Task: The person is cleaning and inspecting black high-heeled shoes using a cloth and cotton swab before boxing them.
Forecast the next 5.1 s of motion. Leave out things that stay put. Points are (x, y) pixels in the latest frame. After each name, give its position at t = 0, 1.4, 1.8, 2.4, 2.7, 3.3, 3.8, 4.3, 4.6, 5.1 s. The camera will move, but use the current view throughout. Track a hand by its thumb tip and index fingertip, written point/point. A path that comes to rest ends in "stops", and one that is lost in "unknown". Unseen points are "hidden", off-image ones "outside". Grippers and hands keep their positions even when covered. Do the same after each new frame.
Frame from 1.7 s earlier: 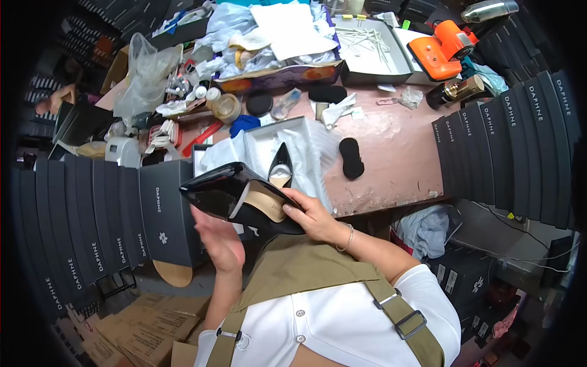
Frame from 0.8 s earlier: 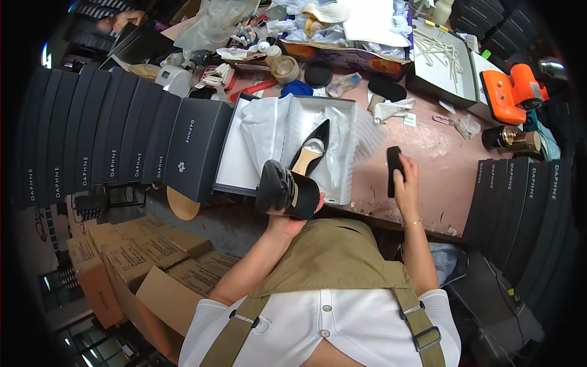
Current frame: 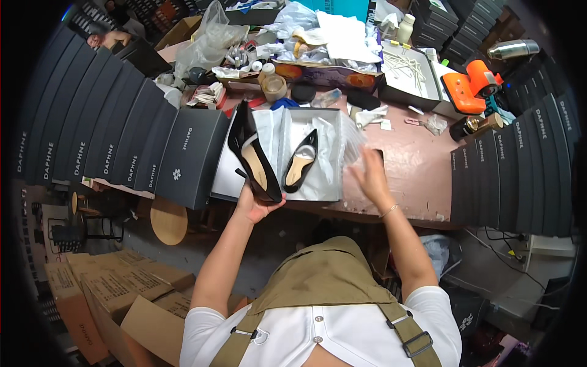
black patent high-heeled shoe: (254, 156) hidden (267, 135) stops
black patent high-heeled shoe: (302, 161) (274, 167) (276, 179) (378, 174) (379, 177) (334, 158) (273, 161) (273, 168) (272, 167) (262, 195)
black oval polishing sponge: (378, 160) (355, 177) hidden hidden hidden (377, 162) stops
white fabric shoe bag: (321, 156) (321, 156) (321, 156) (318, 162) (319, 157) (312, 114) (324, 153) (324, 153) (324, 153) (303, 158)
left hand: (251, 171)/(273, 176) (272, 158)/(285, 159) (272, 167)/(283, 162) (318, 148)/(310, 127) (312, 139)/(311, 143) (300, 157)/(299, 144) (266, 129)/(283, 133) (275, 139)/(288, 139) (269, 138)/(281, 139) (248, 170)/(273, 174)
right hand: (353, 166)/(362, 145) (356, 185)/(361, 171) (299, 199)/(295, 193) (395, 191)/(365, 178) (405, 194)/(371, 176) (321, 207)/(343, 173) (305, 224)/(314, 200) (302, 222)/(307, 204) (324, 205)/(330, 187) (303, 172)/(304, 164)

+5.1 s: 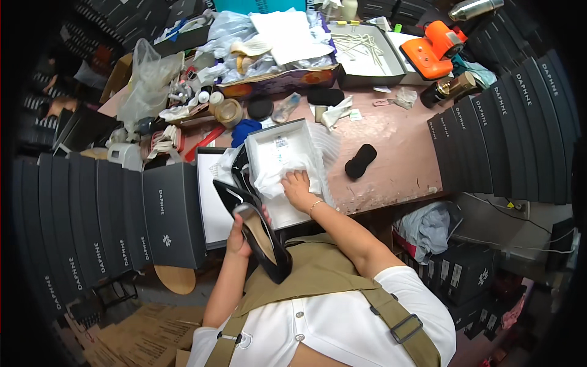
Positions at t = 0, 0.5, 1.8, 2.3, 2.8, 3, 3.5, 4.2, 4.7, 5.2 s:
black patent high-heeled shoe: (255, 229) (260, 210) (274, 221) (251, 196) (363, 195) (380, 196) (331, 206) (320, 201) (319, 196) (335, 191)
black oval polishing sponge: (360, 161) (360, 162) (336, 153) (354, 138) stops
white fabric shoe bag: (283, 179) (294, 184) (294, 184) (294, 184) (294, 183) (272, 150) (296, 138) (274, 173) (263, 158) (329, 188)
left hand: (234, 215)/(259, 208) (262, 208)/(277, 204) (285, 213)/(301, 200) (258, 198)/(252, 185) (277, 171)/(275, 171) (248, 137)/(248, 142) (276, 188)/(271, 187) (281, 180)/(282, 166) (284, 197)/(301, 174) (341, 241)/(356, 229)
right hand: (286, 189)/(284, 180) (355, 159)/(369, 147) (333, 153)/(338, 146) (297, 250)/(273, 219) (387, 211)/(368, 201) (378, 236)/(374, 226) (359, 230)/(338, 203) (381, 209)/(347, 201) (348, 205)/(331, 186) (355, 202)/(344, 188)

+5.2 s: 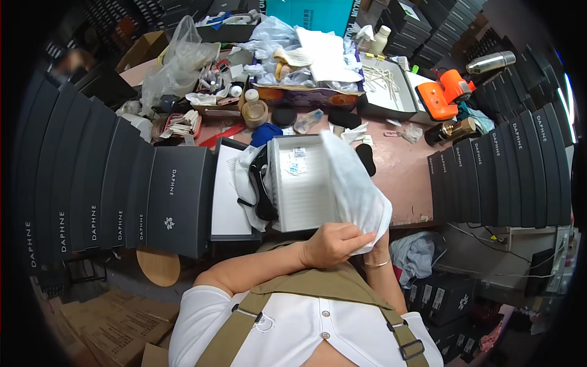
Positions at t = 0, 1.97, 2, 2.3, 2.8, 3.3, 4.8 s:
black patent high-heeled shoe: (260, 185) (288, 187) (291, 189) (296, 200) (289, 213) (281, 216) (310, 194)
black patent high-heeled shoe: (358, 197) (318, 182) stops
white fabric shoe bag: (356, 193) (320, 180) stops
left hand: (357, 243)/(376, 231) (284, 214)/(267, 187) (285, 210)/(261, 177) (305, 213)/(276, 159) (280, 179)/(277, 171) (260, 175)/(270, 178) (313, 235)/(296, 222)
right hand: (368, 212)/(359, 199) (294, 205)/(288, 189) (298, 208)/(289, 193) (301, 223)/(288, 211) (295, 230)/(285, 216) (292, 230)/(279, 221) (311, 204)/(294, 202)

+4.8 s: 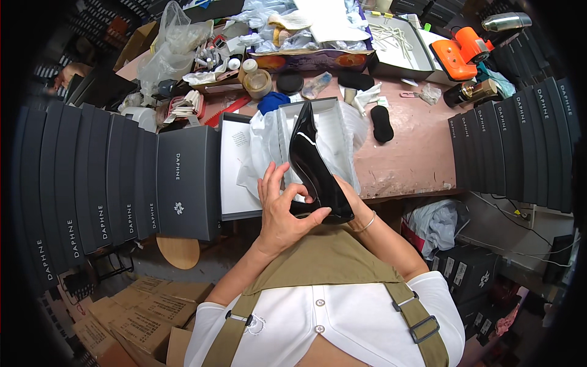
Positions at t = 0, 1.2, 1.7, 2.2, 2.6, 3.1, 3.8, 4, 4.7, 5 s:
black patent high-heeled shoe: (315, 167) (292, 163) (296, 163) (312, 169) (312, 174) (316, 188) (309, 182) (304, 180) (346, 149) (352, 151)
left hand: (323, 211)/(304, 197) (276, 177)/(285, 156) (280, 174)/(300, 163) (306, 167)/(319, 171) (307, 171)/(315, 175) (319, 185)/(320, 180) (306, 181)/(317, 185) (303, 181)/(307, 176) (304, 150)/(295, 132) (249, 123)/(248, 123)
right hand: (322, 175)/(303, 174) (313, 203)/(313, 192) (316, 199)/(314, 191) (374, 130)/(379, 123) (381, 126)/(383, 115) (311, 181)/(319, 179) (381, 113)/(388, 104) (367, 118)/(371, 101) (357, 193)/(358, 175) (390, 188)/(369, 174)

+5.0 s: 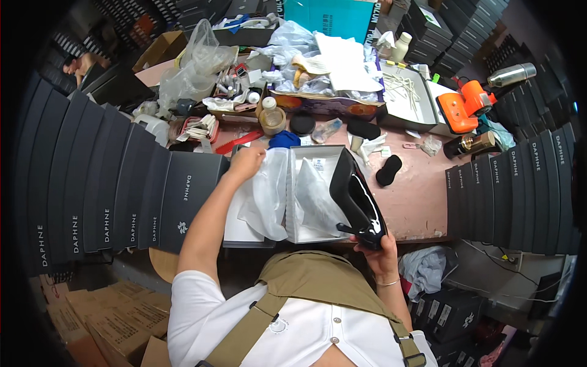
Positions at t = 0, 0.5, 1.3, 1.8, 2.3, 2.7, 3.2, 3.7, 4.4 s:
black patent high-heeled shoe: (356, 199) (346, 226) (330, 228) (326, 218) (337, 225) (334, 199) (333, 194) (328, 218) (410, 192)
white fabric shoe bag: (267, 193) (300, 168) (292, 172) (289, 179) (296, 182) (327, 196) (332, 194) (327, 220) (410, 192)
left hand: (262, 157)/(261, 156) (284, 181)/(277, 183) (275, 196)/(270, 185) (283, 203)/(288, 192) (314, 234)/(323, 221) (328, 255)/(347, 248) (305, 247)/(303, 217) (295, 200)/(290, 164) (280, 225)/(287, 232)
right hand: (385, 237)/(368, 222) (397, 261)/(373, 237) (362, 242)/(351, 233) (368, 217)/(345, 221) (362, 224)/(339, 220) (353, 212)/(340, 196) (309, 218)/(307, 202) (340, 202)/(322, 195) (366, 208)/(377, 183)

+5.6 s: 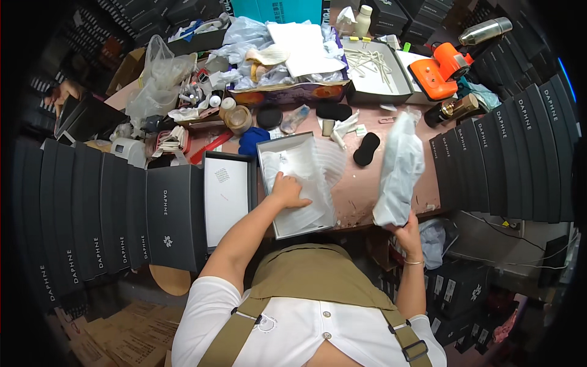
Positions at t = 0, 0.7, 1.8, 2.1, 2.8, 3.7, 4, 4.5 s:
black patent high-heeled shoe: (399, 172) (299, 176) hidden hidden hidden hidden hidden hidden
white fabric shoe bag: (399, 171) (297, 174) hidden hidden hidden hidden hidden hidden
gray shoebox with white interior: (296, 185) (296, 185) (296, 185) (296, 185) (296, 185) (287, 191) (293, 199) (331, 180)
gray DAPHNE shoebox lid: (229, 200) (229, 200) (229, 200) (227, 200) (298, 182) (286, 187) (294, 197) (332, 175)
translucent striped wrapping paper: (322, 169) (326, 160) (288, 174) (294, 174) hidden hidden hidden hidden
left hand: (311, 195)/(299, 183) (313, 189)/(299, 174) (298, 227)/(289, 201) (293, 232)/(290, 212) (251, 208)/(249, 199) (255, 192)/(261, 197) (272, 198)/(272, 198) (282, 177)/(308, 169)
right hand: (385, 223)/(390, 205) (325, 199)/(319, 197) (296, 197)/(290, 180) (227, 189)/(220, 180) (322, 189)/(324, 183) (307, 182)/(307, 184) (320, 187)/(319, 189) (348, 245)/(369, 192)

